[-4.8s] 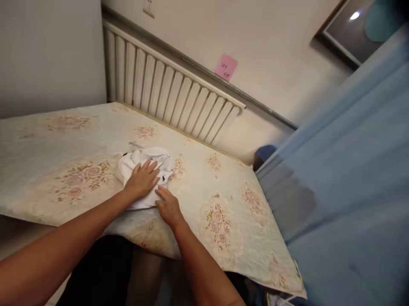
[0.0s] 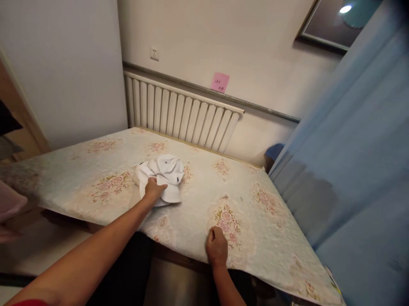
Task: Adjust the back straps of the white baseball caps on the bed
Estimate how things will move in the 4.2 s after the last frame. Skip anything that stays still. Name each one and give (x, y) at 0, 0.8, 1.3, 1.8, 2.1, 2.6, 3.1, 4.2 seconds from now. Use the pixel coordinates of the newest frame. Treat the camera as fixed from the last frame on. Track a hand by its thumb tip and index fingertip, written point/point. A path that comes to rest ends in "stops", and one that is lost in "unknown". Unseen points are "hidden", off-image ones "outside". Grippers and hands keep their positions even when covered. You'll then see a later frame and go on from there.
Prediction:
white baseball cap with small dark pony logo: (168, 176) (202, 183) (200, 204) (201, 201) (208, 206) (217, 211) (222, 214) (223, 215)
left hand: (168, 185)/(157, 177) (196, 186)/(198, 173) (190, 187)/(204, 192) (194, 193)/(200, 192) (197, 202)/(204, 198) (195, 197)/(199, 193) (195, 195)/(200, 195) (194, 193)/(202, 196)
right hand: (213, 232)/(210, 234) (213, 232)/(209, 234) (212, 232)/(211, 235) (216, 227)/(214, 227) (220, 228)/(217, 223) (237, 235)/(233, 231) stops

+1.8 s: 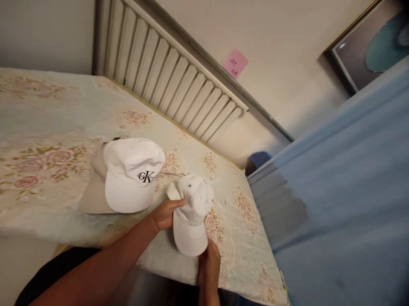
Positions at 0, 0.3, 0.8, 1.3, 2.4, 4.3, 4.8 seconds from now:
white baseball cap with small dark pony logo: (192, 210) (198, 214) (206, 222) (211, 225) (212, 227) (201, 215) (201, 215)
left hand: (186, 201)/(193, 199) (190, 215)/(198, 209) (188, 207)/(194, 202) (188, 205)/(194, 205) (186, 199)/(196, 205) unknown
right hand: (202, 239)/(198, 237) (206, 241)/(203, 234) (221, 247)/(216, 242) (224, 247)/(219, 241) (223, 249)/(219, 240) (218, 252)/(216, 241) (217, 252)/(216, 241)

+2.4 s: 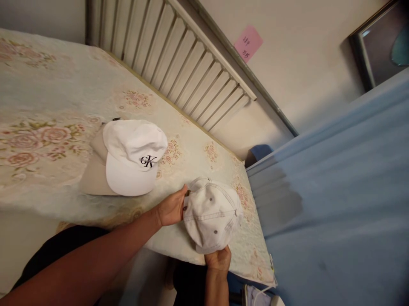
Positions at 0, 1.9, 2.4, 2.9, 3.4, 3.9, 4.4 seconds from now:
white baseball cap with small dark pony logo: (212, 214) (202, 202) (201, 203) (202, 200) (199, 182) (200, 207) (209, 202)
right hand: (221, 235)/(217, 226) (217, 238)/(215, 227) (216, 237)/(215, 227) (213, 228)/(211, 218) (215, 202)/(210, 192) (216, 203)/(209, 198) (223, 203)/(217, 197)

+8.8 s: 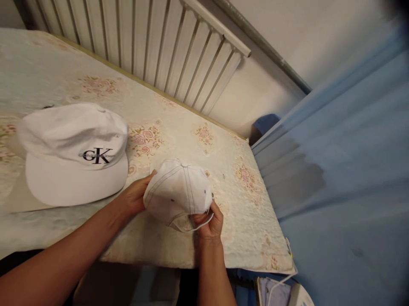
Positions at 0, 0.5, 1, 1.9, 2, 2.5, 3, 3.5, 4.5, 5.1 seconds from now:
white baseball cap with small dark pony logo: (179, 192) (175, 197) (173, 201) (195, 188) (195, 190) (193, 184) (187, 182) (190, 181) stops
right hand: (209, 199)/(209, 192) (205, 194)/(199, 191) (194, 200)/(191, 191) (212, 193)/(214, 184) (212, 193)/(213, 184) (204, 198)/(203, 184) (182, 213)/(186, 191) (191, 204)/(195, 185) (195, 202)/(201, 186) (195, 202)/(200, 187)

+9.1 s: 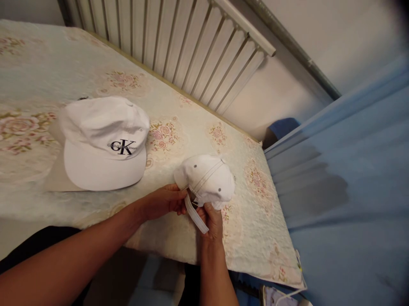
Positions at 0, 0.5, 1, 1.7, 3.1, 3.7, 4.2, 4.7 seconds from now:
white baseball cap with small dark pony logo: (205, 182) (204, 183) (204, 183) (204, 183) (204, 178) (212, 188) (212, 188) (207, 182)
left hand: (188, 192)/(189, 202) (190, 200)/(193, 204) (191, 207)/(191, 211) (191, 212)/(193, 211) (182, 179)/(189, 174) (181, 178)/(183, 180) (184, 185)/(185, 186) (183, 185)/(183, 188)
right hand: (205, 200)/(201, 187) (204, 201)/(205, 186) (202, 201)/(200, 187) (202, 200)/(203, 187) (231, 196)/(229, 187) (239, 197)/(234, 190) (244, 195)/(233, 185) (192, 202)/(200, 185)

